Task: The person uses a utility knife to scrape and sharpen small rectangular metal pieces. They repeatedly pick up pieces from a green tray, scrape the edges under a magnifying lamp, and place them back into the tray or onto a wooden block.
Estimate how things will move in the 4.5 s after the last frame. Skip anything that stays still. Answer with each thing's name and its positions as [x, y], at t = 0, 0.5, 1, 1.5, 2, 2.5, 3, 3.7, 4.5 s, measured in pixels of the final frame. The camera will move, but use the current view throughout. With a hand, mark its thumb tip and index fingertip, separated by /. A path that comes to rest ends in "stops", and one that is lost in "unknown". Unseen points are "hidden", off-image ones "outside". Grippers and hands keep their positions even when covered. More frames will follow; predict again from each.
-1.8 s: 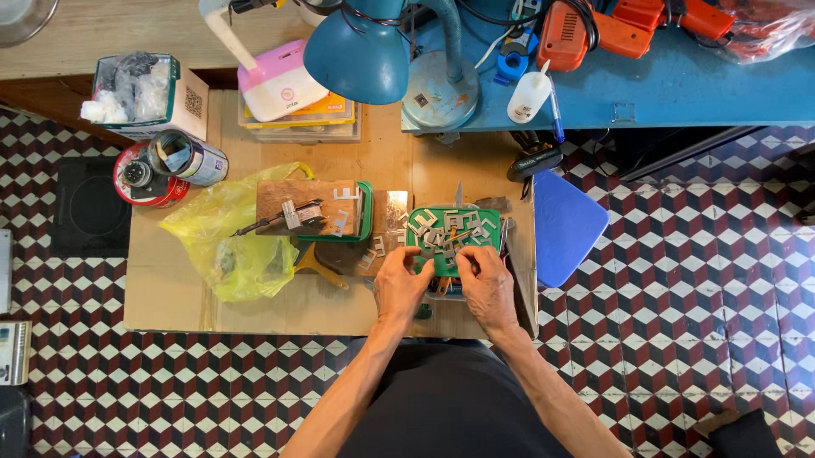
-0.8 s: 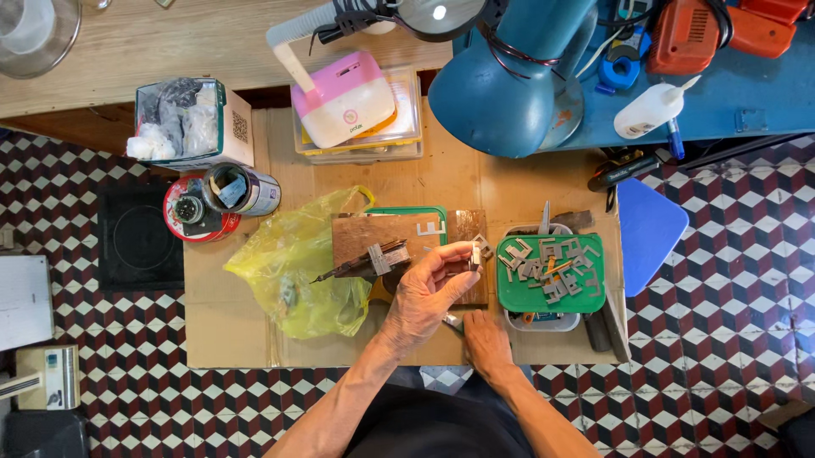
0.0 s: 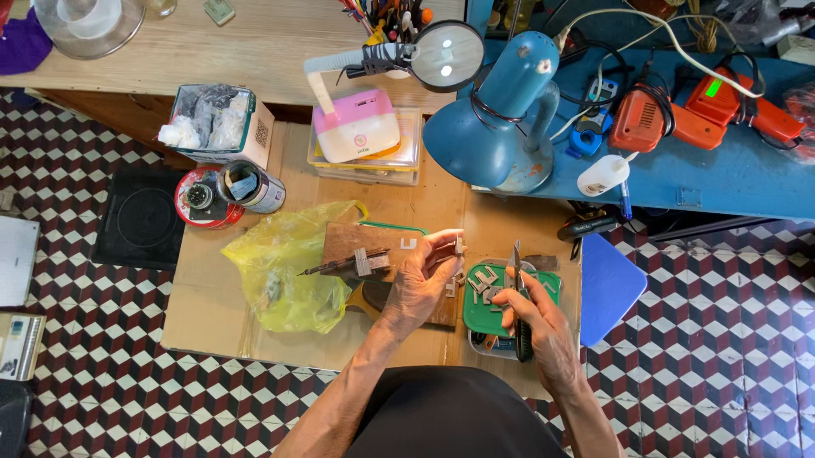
green utility knife: [521, 308] [520, 307] [559, 284] [529, 259] [524, 261] [542, 272] [561, 281] stops
E-shaped metal piece: [458, 246] [454, 251] [457, 299] hidden hidden hidden hidden hidden hidden
left hand: [459, 264]/[459, 236] [450, 262]/[452, 236] [455, 301]/[458, 303] [484, 308]/[479, 295] [486, 305]/[484, 290] [486, 305]/[484, 291] [487, 306]/[484, 293] [509, 272]/[505, 257] [491, 285]/[487, 272]
right hand: [514, 296]/[506, 274] [532, 282]/[510, 266] [544, 278]/[543, 280] [529, 268]/[533, 258] [522, 272]/[526, 260] [528, 277]/[535, 274] [542, 280]/[544, 274] [545, 284]/[542, 287] [548, 278]/[546, 278]

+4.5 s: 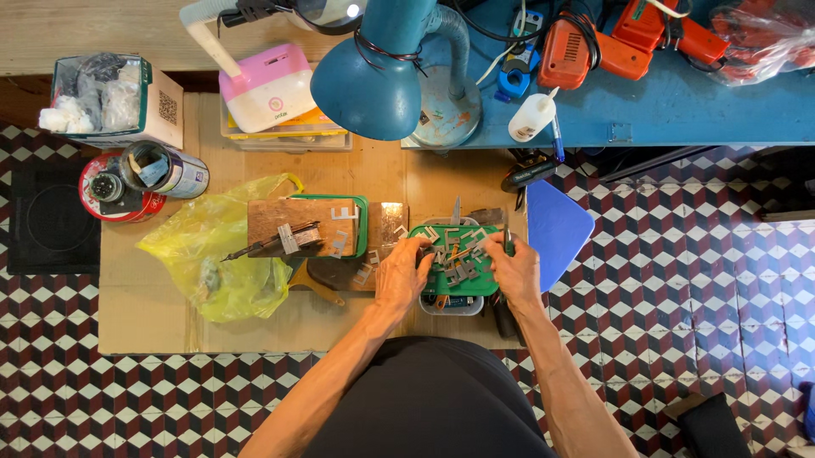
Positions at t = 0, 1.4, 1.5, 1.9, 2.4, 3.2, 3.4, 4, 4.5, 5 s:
green utility knife: [508, 242] [426, 253] [426, 250] [403, 237] [401, 210] [408, 195] [405, 197] [407, 230] [448, 240] [456, 258]
E-shaped metal piece: hidden [412, 236] [406, 231] [378, 211] [370, 177] [369, 167] [369, 168] [384, 214] [410, 213] [419, 254]
left hand: [431, 256]/[425, 243] [401, 234]/[404, 210] [394, 233]/[397, 208] [379, 219]/[382, 193] [367, 188]/[375, 165] [357, 179]/[371, 158] [361, 180]/[374, 157] [377, 198]/[377, 190] [344, 206]/[359, 197] [371, 276]/[360, 268]
right hand: [488, 242]/[487, 241] [407, 249]/[412, 232] [404, 247]/[411, 225] [385, 230]/[385, 214] [376, 203]/[380, 197] [376, 196]/[380, 184] [373, 196]/[375, 185] [383, 223]/[390, 220] [422, 230]/[426, 238] [431, 265]/[431, 269]

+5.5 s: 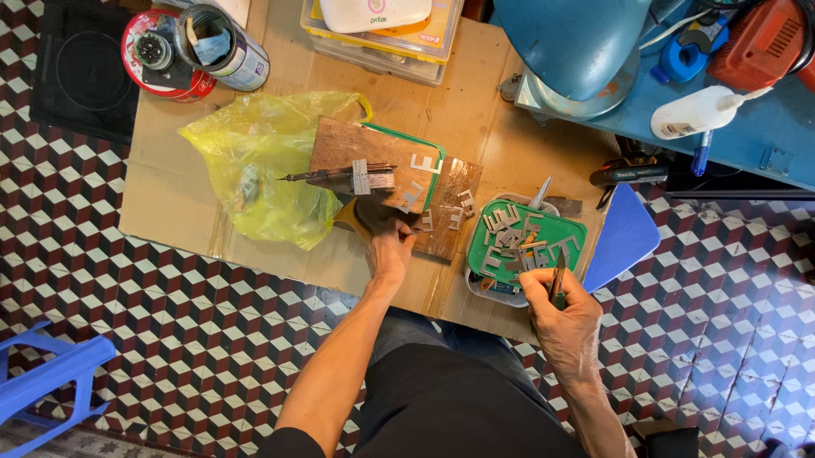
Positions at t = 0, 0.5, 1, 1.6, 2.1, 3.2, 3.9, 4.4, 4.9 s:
green utility knife: [558, 281] [568, 285] [570, 289] [534, 302] [543, 306] [558, 315] [522, 333] [580, 316] [592, 263]
E-shaped metal piece: [525, 261] [516, 253] [522, 254] [500, 265] [515, 265] [526, 271] [511, 286] [503, 274] [505, 277]
E-shaped metal piece: [405, 229] [448, 251] [464, 231] [473, 273] [469, 246] [402, 166] stops
left hand: [413, 236]/[403, 230] [445, 267]/[445, 253] [458, 253]/[465, 242] [462, 263]/[474, 263] [456, 249]/[456, 244] [401, 150]/[401, 145] [507, 288]/[507, 267] [495, 271]/[490, 249] [491, 280]/[482, 261]
right hand: [525, 279]/[523, 281] [533, 277]/[529, 273] [539, 274]/[532, 269] [515, 282]/[508, 278] [524, 282]/[515, 279] [536, 295]/[529, 290] [510, 316]/[520, 313] [563, 298]/[566, 293] [569, 256]/[572, 264]

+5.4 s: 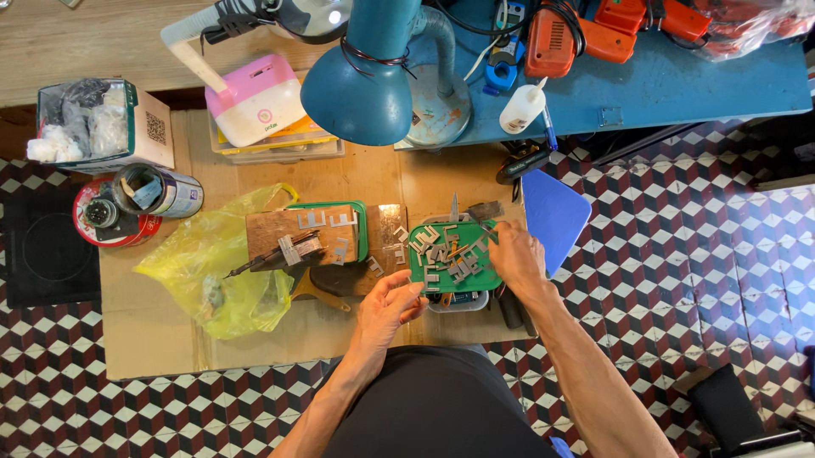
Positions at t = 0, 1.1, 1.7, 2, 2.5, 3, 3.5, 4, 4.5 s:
green utility knife: [490, 233] [498, 235] [488, 232] [486, 234] [498, 239] [417, 227] [386, 205] [392, 196] [398, 195]
E-shaped metal piece: [432, 277] [431, 281] [430, 280] [429, 281] [429, 278] [397, 213] [365, 189] [364, 175] [361, 178]
left hand: [415, 287]/[412, 274] [411, 286]/[411, 275] [413, 288]/[409, 276] [413, 288]/[410, 275] [411, 286]/[408, 270] [392, 235]/[392, 207] [359, 204]/[363, 177] [358, 188]/[362, 163] [347, 177]/[359, 160]
right hand: [489, 240]/[498, 235] [491, 239]/[498, 232] [483, 244]/[490, 233] [479, 248]/[482, 227] [484, 244]/[491, 240] [396, 221]/[403, 217] [361, 207]/[360, 184] [365, 200]/[366, 175] [369, 201]/[368, 183]

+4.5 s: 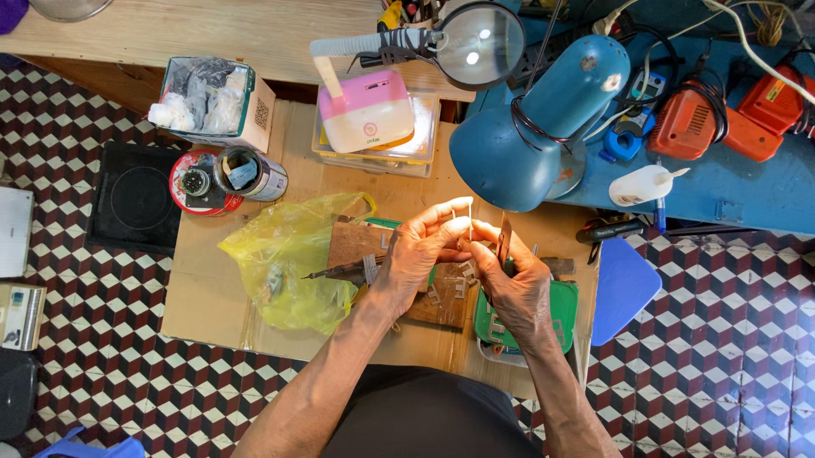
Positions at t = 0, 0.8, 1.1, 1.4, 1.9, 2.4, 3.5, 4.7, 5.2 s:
green utility knife: [504, 249] [508, 250] [514, 251] [504, 262] [497, 280] [494, 286] [469, 320] [423, 322] [450, 293]
E-shaped metal piece: [471, 223] [472, 225] [474, 227] [467, 247] [466, 262] [467, 267] [437, 289] [407, 293] [418, 273]
E-shaped metal piece: hidden hidden [457, 226] [457, 237] [453, 243] [449, 248] [365, 235] [355, 242] [355, 242]
left hand: [462, 221]/[470, 202] [464, 224]/[469, 205] [467, 233]/[469, 210] [460, 245]/[462, 226] [459, 252]/[463, 237] [454, 264]/[462, 250] [369, 247]/[369, 227] [407, 284]/[414, 277] [379, 295]/[362, 245]
right hand: [475, 249]/[474, 228] [478, 248]/[475, 233] [483, 249]/[481, 241] [477, 260]/[475, 254] [470, 271]/[467, 267] [471, 279]/[472, 266] [448, 307]/[449, 299] [409, 309]/[413, 297] [432, 285]/[435, 282]

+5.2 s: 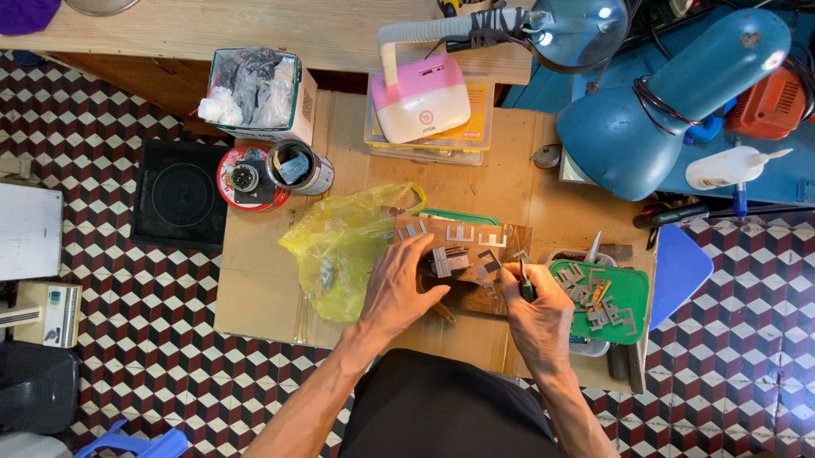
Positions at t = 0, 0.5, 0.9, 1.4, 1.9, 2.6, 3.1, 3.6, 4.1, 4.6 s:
green utility knife: [525, 282] [532, 278] [560, 280] [525, 280] [542, 288] [566, 290] [568, 292] [570, 292] [577, 296] [577, 298]
small transformer with wires: [447, 261] [447, 260] [453, 271] [444, 266] [482, 297] [509, 313] stops
E-shaped metal piece: [488, 262] [493, 260] [518, 251] [480, 243] [491, 270] [519, 281] [512, 277] [513, 275] [519, 278] [520, 277]
left hand: [445, 285]/[427, 234] [449, 276]/[441, 244] [446, 296]/[448, 260] [431, 291]/[449, 253] [467, 325]/[490, 269] [489, 345]/[515, 270] [486, 345]/[517, 262] stops
right hand: [505, 274]/[507, 271] [510, 271]/[509, 271] [538, 264]/[531, 262] [507, 254]/[500, 258] [516, 275]/[508, 277] [540, 286]/[534, 284] [543, 289]/[529, 282] [539, 290]/[530, 286] stops

